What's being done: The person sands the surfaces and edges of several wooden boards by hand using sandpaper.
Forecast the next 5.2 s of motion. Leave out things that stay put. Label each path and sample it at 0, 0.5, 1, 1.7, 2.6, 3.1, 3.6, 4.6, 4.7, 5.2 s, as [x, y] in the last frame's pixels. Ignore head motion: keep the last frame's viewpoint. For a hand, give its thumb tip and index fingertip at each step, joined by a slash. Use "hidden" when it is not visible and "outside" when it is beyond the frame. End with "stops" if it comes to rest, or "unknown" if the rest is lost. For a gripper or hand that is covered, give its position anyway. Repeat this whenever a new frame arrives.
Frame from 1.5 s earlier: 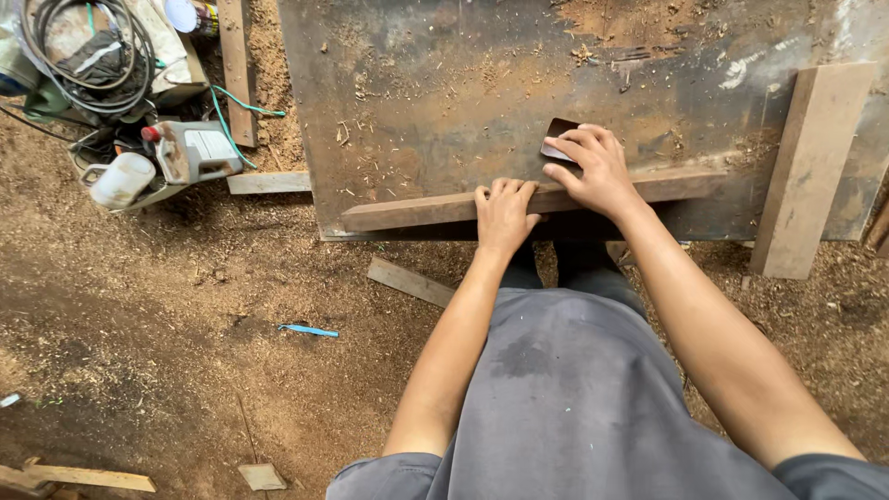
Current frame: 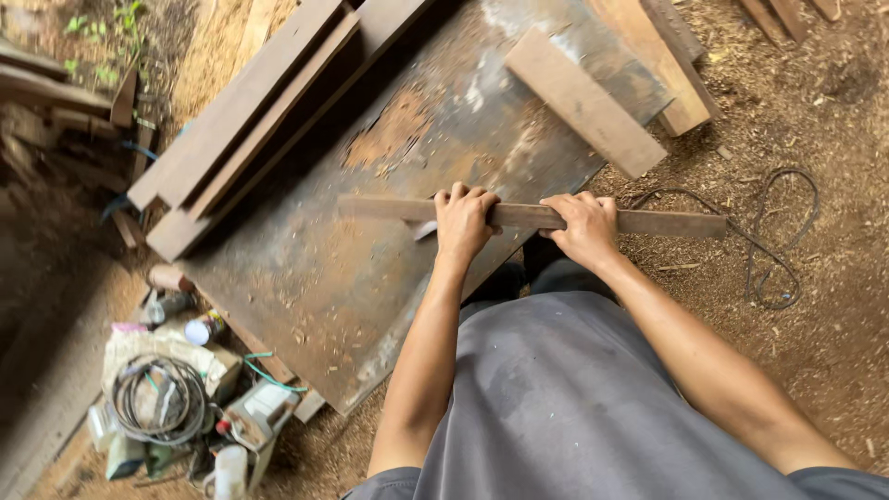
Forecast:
long brown wooden board: [533, 215] [641, 132] [648, 118] [641, 75] stops
pair of dark-grained wooden boards: [264, 104] [264, 104] [264, 104] [264, 104] [264, 104] [264, 104] [264, 104] [302, 158] [306, 159] [379, 229]
left hand: [498, 233]/[498, 202] [650, 114]/[675, 81] [661, 96]/[692, 57] [566, 183]/[558, 149] [379, 336]/[347, 319] [318, 237]/[286, 222] [278, 150]/[238, 132] [288, 157]/[244, 138] [293, 158]/[251, 138] [379, 235]/[351, 219]
right hand: [548, 232]/[543, 203] [673, 156]/[691, 135] [675, 143]/[711, 102] [597, 149]/[596, 106] [429, 327]/[421, 316] [337, 220]/[327, 208] [291, 138]/[258, 102] [293, 147]/[266, 119] [301, 150]/[278, 123] [384, 228]/[367, 201]

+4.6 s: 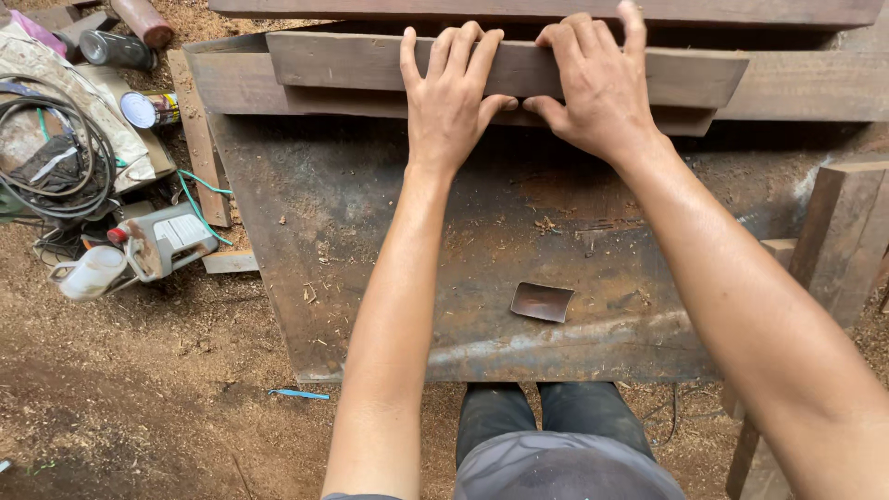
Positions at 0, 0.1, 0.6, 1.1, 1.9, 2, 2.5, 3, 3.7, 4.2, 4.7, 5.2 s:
long brown wooden board: [827, 285] [827, 285] [827, 285] [827, 285] [827, 285] [827, 285] [827, 285] [827, 285] [827, 285] [827, 285] [751, 334] [741, 343]
pair of dark-grained wooden boards: [507, 79] [509, 86] [518, 269] [517, 346] [514, 340] [513, 339] [482, 348] [430, 362] [409, 372] [408, 386] stops
left hand: [511, 100]/[492, 31] [513, 107]/[499, 36] [518, 288]/[508, 246] [518, 366]/[511, 331] [479, 345]/[496, 321] [477, 344]/[494, 319] [446, 339]/[467, 318] [439, 356]/[449, 331] [420, 352]/[429, 327] [633, 441]/[692, 442] [772, 389]/[854, 415] [771, 373]/[822, 389]
right hand: [532, 99]/[549, 40] [534, 110]/[552, 54] [530, 290]/[542, 249] [520, 381]/[530, 329] [532, 364]/[525, 329] [532, 359]/[526, 326] [508, 359]/[503, 327] [480, 347]/[469, 328] [541, 396]/[561, 371] [740, 411]/[809, 416] [754, 417]/[835, 445] [743, 399]/[810, 419]

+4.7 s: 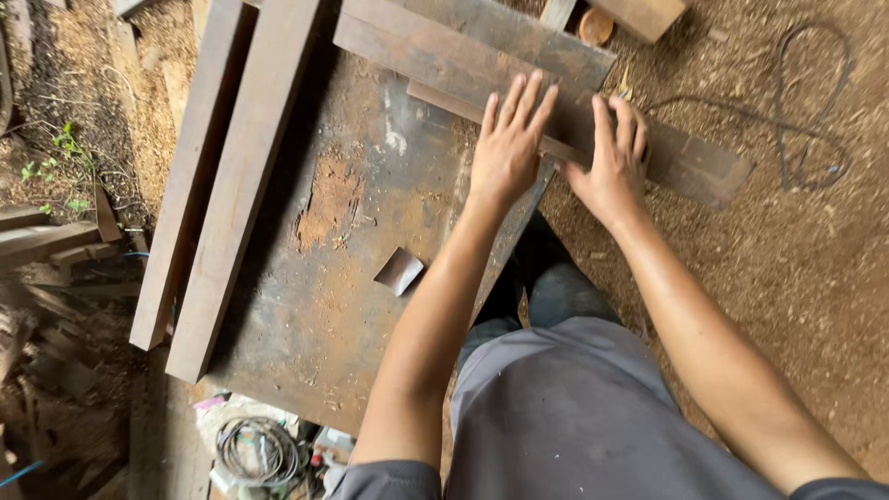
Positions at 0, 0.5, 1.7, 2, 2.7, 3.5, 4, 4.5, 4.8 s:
long brown wooden board: [545, 104] [531, 125] [357, 213] [364, 219] [357, 235] stops
small curled piece of sandpaper: [399, 271] [399, 271] [399, 271] [399, 271] [399, 271] [399, 271] [399, 271] [399, 271] [385, 286]
pair of dark-grained wooden boards: [350, 442] [350, 442] [350, 442] [350, 442] [360, 449] [385, 338] [399, 350] [393, 349] [395, 338]
left hand: [524, 144]/[554, 81] [520, 134]/[550, 89] [374, 226]/[371, 196] [354, 246]/[348, 202] [395, 421]/[372, 404] [431, 338]/[370, 312] [420, 364]/[377, 343] [413, 367]/[369, 346] [417, 360]/[367, 337]
right hand: [564, 161]/[600, 98] [545, 165]/[574, 111] [386, 263]/[386, 217] [390, 261]/[384, 211] [414, 374]/[385, 375] [446, 285]/[382, 278] [458, 306]/[400, 301] [444, 307]/[389, 302] [382, 315]/[359, 292]

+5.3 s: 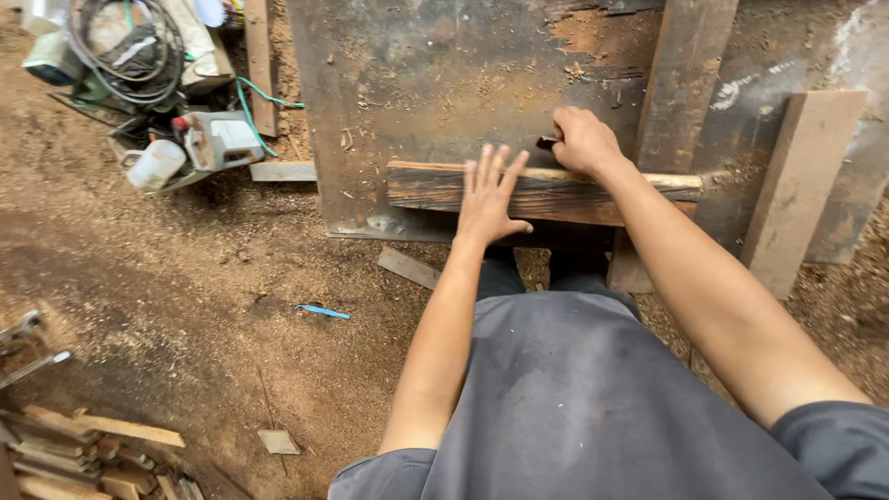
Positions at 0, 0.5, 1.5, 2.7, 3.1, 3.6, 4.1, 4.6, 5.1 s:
small curled piece of sandpaper: [550, 142] [567, 184] [568, 179] [528, 182] [544, 188] [592, 188] [534, 205] [518, 204] [559, 189]
pair of dark-grained wooden boards: [542, 194] [529, 206] [541, 205] [542, 202] [538, 206] [533, 208] [520, 214] [529, 209] [520, 199]
left hand: [528, 231]/[522, 152] [483, 236]/[484, 171] [455, 234]/[460, 177] [476, 232]/[493, 172] [468, 233]/[490, 179] [477, 237]/[495, 174] [473, 236]/[480, 202] [480, 228]/[497, 196] [476, 237]/[473, 198]
right hand: [559, 146]/[560, 134] [567, 187]/[572, 170] [551, 190]/[550, 185] [523, 202]/[515, 187] [552, 208]/[542, 188] [577, 204]/[569, 185] [530, 226]/[522, 206] [513, 227]/[513, 211] [563, 213]/[554, 206]

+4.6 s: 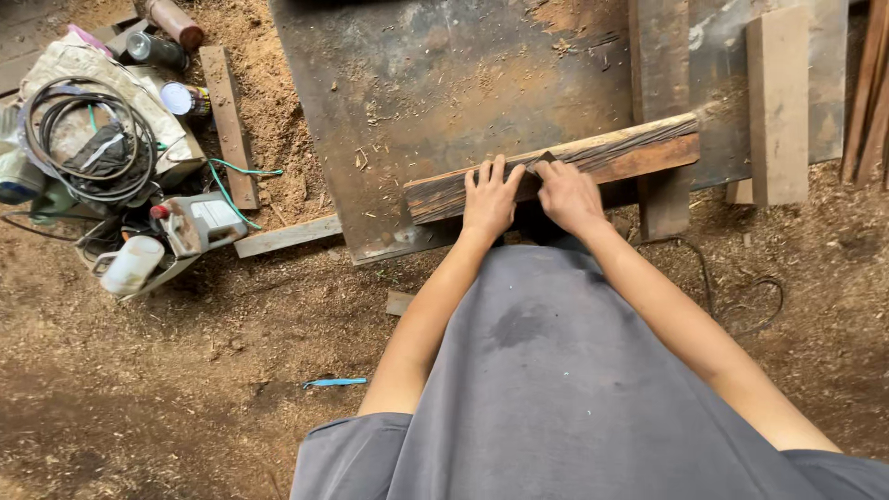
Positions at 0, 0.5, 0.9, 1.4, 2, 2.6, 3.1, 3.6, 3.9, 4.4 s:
small curled piece of sandpaper: [546, 162] [570, 141] [574, 145] [566, 147] [514, 162] [503, 161] [501, 176] [518, 157] [462, 168] [466, 173]
pair of dark-grained wooden boards: [553, 169] [534, 164] [539, 158] [544, 157] [542, 154] [548, 152] [574, 152] [584, 155] [576, 150] [572, 144]
left hand: [509, 203]/[520, 165] [509, 212]/[501, 170] [519, 212]/[502, 165] [519, 214]/[505, 166] [510, 209]/[497, 169] [482, 223]/[474, 187] [470, 234]/[462, 202] [454, 236]/[447, 199] stops
right hand: [548, 184]/[544, 170] [589, 159]/[580, 154] [593, 154]/[585, 153] [588, 159]/[579, 157] [538, 172]/[530, 166] [518, 177]/[511, 173] [505, 191]/[501, 189] [520, 175]/[514, 169] [464, 187]/[458, 179] [471, 188]/[462, 183]

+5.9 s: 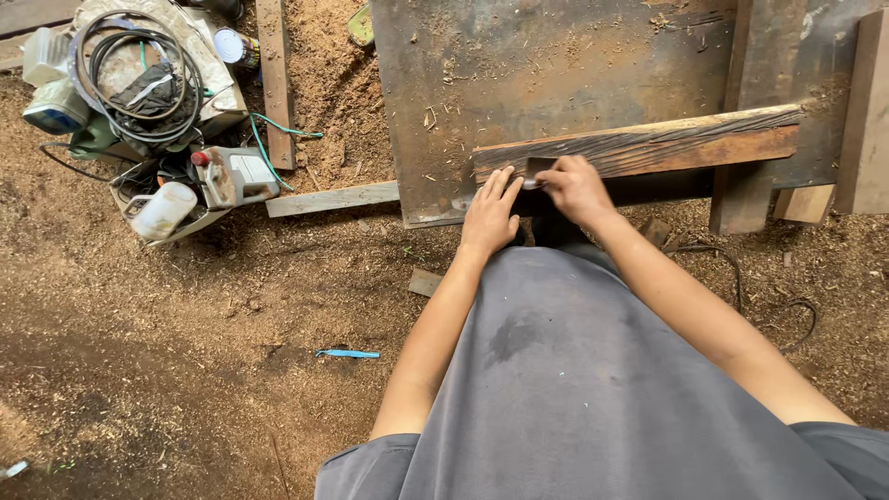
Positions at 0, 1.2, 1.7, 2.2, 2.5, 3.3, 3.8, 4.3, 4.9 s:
small curled piece of sandpaper: [539, 171] [517, 174] [534, 133] [544, 134] stops
pair of dark-grained wooden boards: [636, 149] [641, 152] [641, 167] [652, 169] stops
short light-brown wooden block: [867, 118] [867, 118] [867, 118] [867, 118] [867, 118] [873, 199] outside [731, 234] [538, 235]
left hand: [515, 219]/[519, 178] [508, 207]/[502, 180] [531, 193]/[525, 164] [658, 167]/[671, 124] [859, 191]/outside outside outside [761, 256]/[794, 192] [561, 247]/[526, 216]
right hand: [548, 184]/[539, 176] [530, 189]/[516, 184] [549, 149]/[545, 128] [684, 183]/[700, 154] [849, 210]/[881, 189] outside outside [807, 258]/[805, 201] [592, 247]/[597, 178]

